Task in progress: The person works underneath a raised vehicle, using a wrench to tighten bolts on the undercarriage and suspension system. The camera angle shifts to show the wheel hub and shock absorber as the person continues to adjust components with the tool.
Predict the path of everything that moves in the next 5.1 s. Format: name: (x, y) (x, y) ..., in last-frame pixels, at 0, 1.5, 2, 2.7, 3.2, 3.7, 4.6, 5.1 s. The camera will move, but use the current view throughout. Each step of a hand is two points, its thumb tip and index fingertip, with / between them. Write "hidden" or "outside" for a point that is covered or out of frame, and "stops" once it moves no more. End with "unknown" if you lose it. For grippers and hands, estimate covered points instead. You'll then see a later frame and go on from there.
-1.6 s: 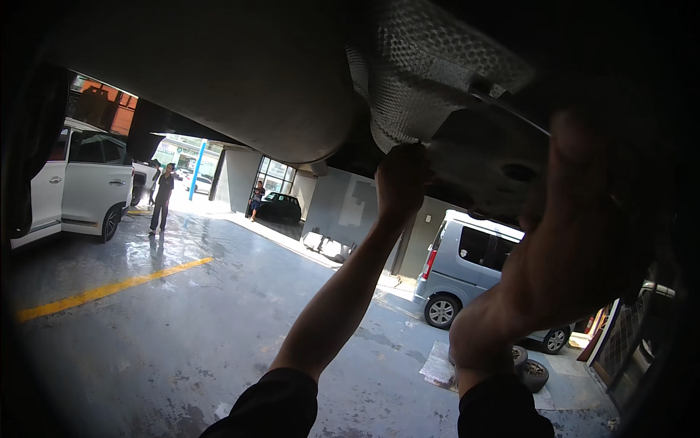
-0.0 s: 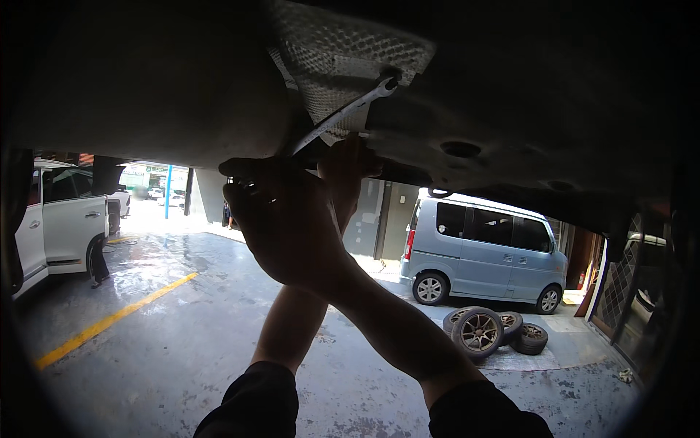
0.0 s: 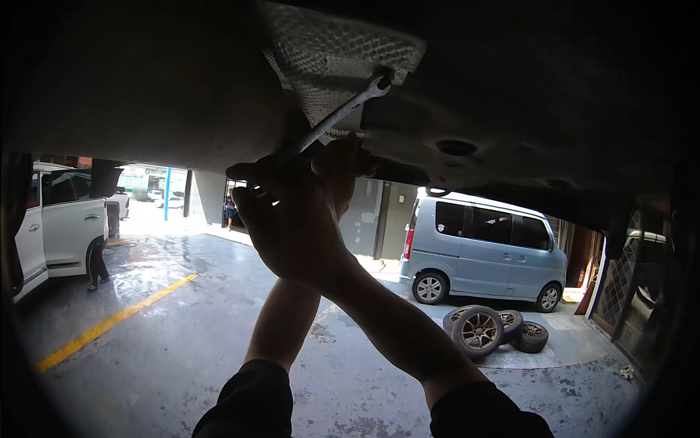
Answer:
silver combination wrench: (331, 120) (389, 130) (446, 115) (385, 138) (456, 115) (368, 116) (452, 111) (396, 124)
left hand: (351, 137)/(362, 147) (350, 143)/(361, 151) (369, 134)/(377, 141) (360, 146)/(363, 141) (361, 141)/(372, 140) (376, 158)/(371, 151) (324, 203)/(326, 208) (274, 287)/(274, 294)
right hand: (246, 191)/(241, 172) (380, 203)/(382, 183) (515, 211)/(488, 130) (355, 207)/(361, 197) (557, 236)/(538, 194) (301, 167)/(304, 155) (493, 168)/(485, 154) (250, 152)/(234, 107)

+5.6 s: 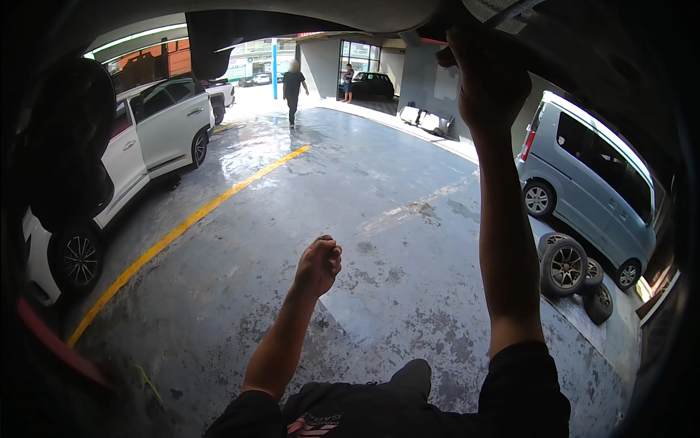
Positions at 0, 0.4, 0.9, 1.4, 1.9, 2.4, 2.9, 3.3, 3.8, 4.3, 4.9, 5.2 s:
silver combination wrench: (501, 16) (578, 47) hidden (510, 4) (528, 42) (596, 65) hidden (499, 21) (610, 69) hidden (536, 66) (586, 75)
left hand: (330, 242)/(329, 241) (318, 274)/(317, 272) (307, 274)/(306, 273) (297, 272)/(295, 271) (301, 269)/(299, 268) (302, 257)/(300, 253) (304, 258)/(303, 256) (314, 259)/(311, 255) (342, 246)/(340, 243) (323, 255)/(321, 253) (312, 271)/(310, 268) (324, 263)/(321, 260)
right hand: (462, 42)/(445, 25) (558, 98)/(552, 83) unknown

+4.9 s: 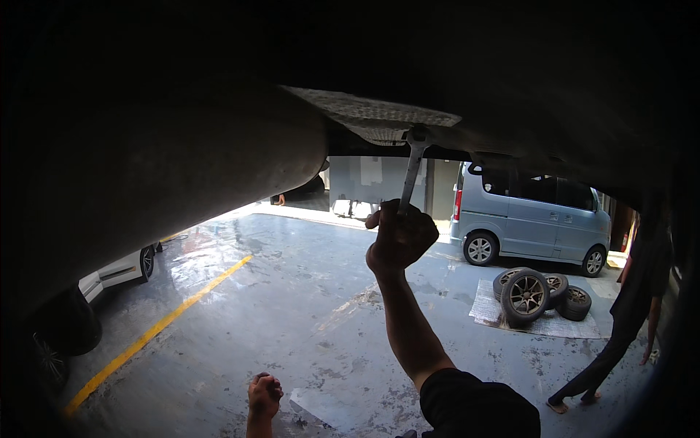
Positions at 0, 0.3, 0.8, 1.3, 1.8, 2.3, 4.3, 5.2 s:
silver combination wrench: (411, 177) (457, 168) (382, 176) (446, 149) (475, 196) (394, 158) (404, 393) hidden
left hand: (270, 376)/(267, 374) (278, 368)/(275, 366) (269, 365)/(267, 364) (279, 351)/(278, 349) (285, 332)/(286, 329) (262, 328)/(263, 325) (341, 401)/(355, 413) (332, 408)/(326, 409)
right hand: (381, 206)/(384, 199) (499, 208)/(483, 197) (382, 273)/(317, 205) (476, 196)/(470, 179) (557, 345)/(568, 246) (347, 191)/(345, 186) (410, 347)/(413, 354) (342, 373)/(340, 376)

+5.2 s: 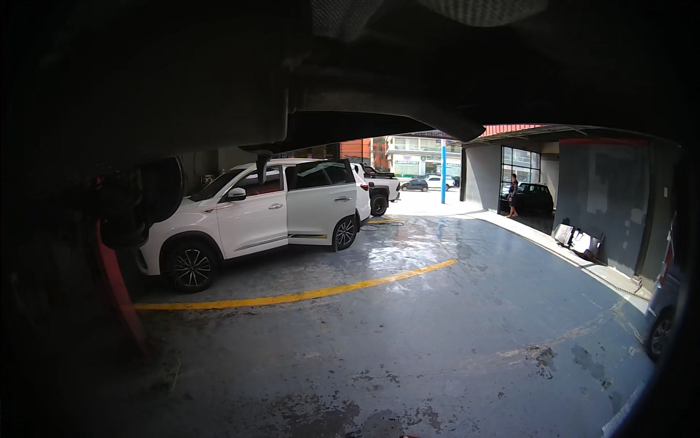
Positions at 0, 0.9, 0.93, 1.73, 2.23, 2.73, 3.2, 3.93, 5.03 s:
silver combination wrench: hidden (226, 422) (218, 418) (151, 170) (135, 125) (126, 116) (123, 112) (122, 107) (145, 122)
left hand: outside (199, 410)/(205, 415) (194, 409)/(199, 414) (139, 153)/(132, 149) (127, 107)/(115, 107) (122, 102)/(107, 101) (121, 100)/(106, 100) (122, 100)/(107, 98) (134, 152)/(123, 153)
right hand: (403, 437)/(403, 437) (251, 430)/(246, 437) (247, 427)/(243, 435) (167, 194)/(163, 191) (142, 140)/(141, 141) (137, 132)/(136, 132) (129, 132)/(128, 129) (128, 125)/(125, 126) (151, 133)/(143, 126)

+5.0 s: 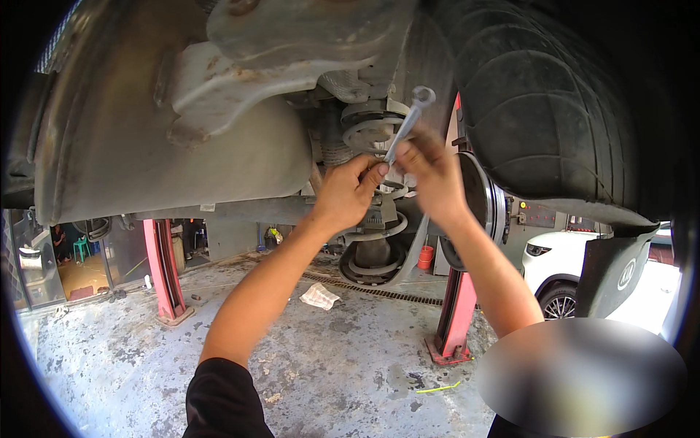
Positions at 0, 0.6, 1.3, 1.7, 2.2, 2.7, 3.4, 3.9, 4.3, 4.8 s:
silver combination wrench: (405, 129) (397, 154) (398, 136) (395, 105) (394, 97) (397, 93) (392, 88) (399, 101) (401, 99) (396, 96)
left hand: (387, 170)/(381, 169) (371, 148)/(364, 143) (366, 131)/(356, 123) (368, 107)/(352, 104) (362, 102)/(349, 101) (363, 100)/(352, 102) (363, 98)/(351, 105) (364, 98)/(352, 101) stops
right hand: (405, 145)/(405, 135) (417, 172)/(423, 178) (413, 145)/(414, 146) (416, 114)/(418, 112) (411, 103)/(425, 107) (416, 97)/(431, 102) (409, 82)/(441, 102) (423, 92)/(450, 117) (425, 91)/(459, 116) (428, 92)/(448, 124)

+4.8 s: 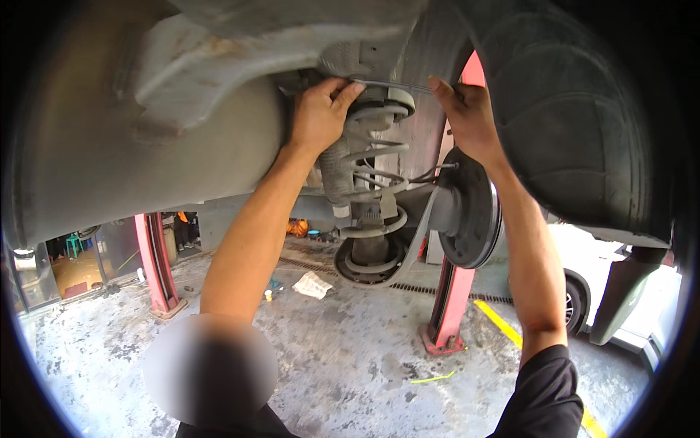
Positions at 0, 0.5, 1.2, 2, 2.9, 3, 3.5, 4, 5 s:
silver combination wrench: (398, 85) (404, 81) (410, 96) (413, 88) (406, 82) (399, 84) (399, 83) (413, 94) (414, 116)
left hand: (363, 87)/(354, 89) (365, 90)/(355, 90) (368, 89)/(356, 88) (376, 82)/(359, 89) (359, 84)/(344, 88) (361, 88)/(346, 91) (362, 90)/(347, 89) (374, 83)/(364, 96) (349, 108)/(345, 109)
right hand: (434, 83)/(454, 117) (429, 75)/(455, 101) (438, 87)/(452, 115) (443, 83)/(444, 105) (431, 69)/(454, 84) (427, 77)/(448, 95) (435, 76)/(432, 92) (449, 94)/(447, 112) (429, 140)/(431, 142)

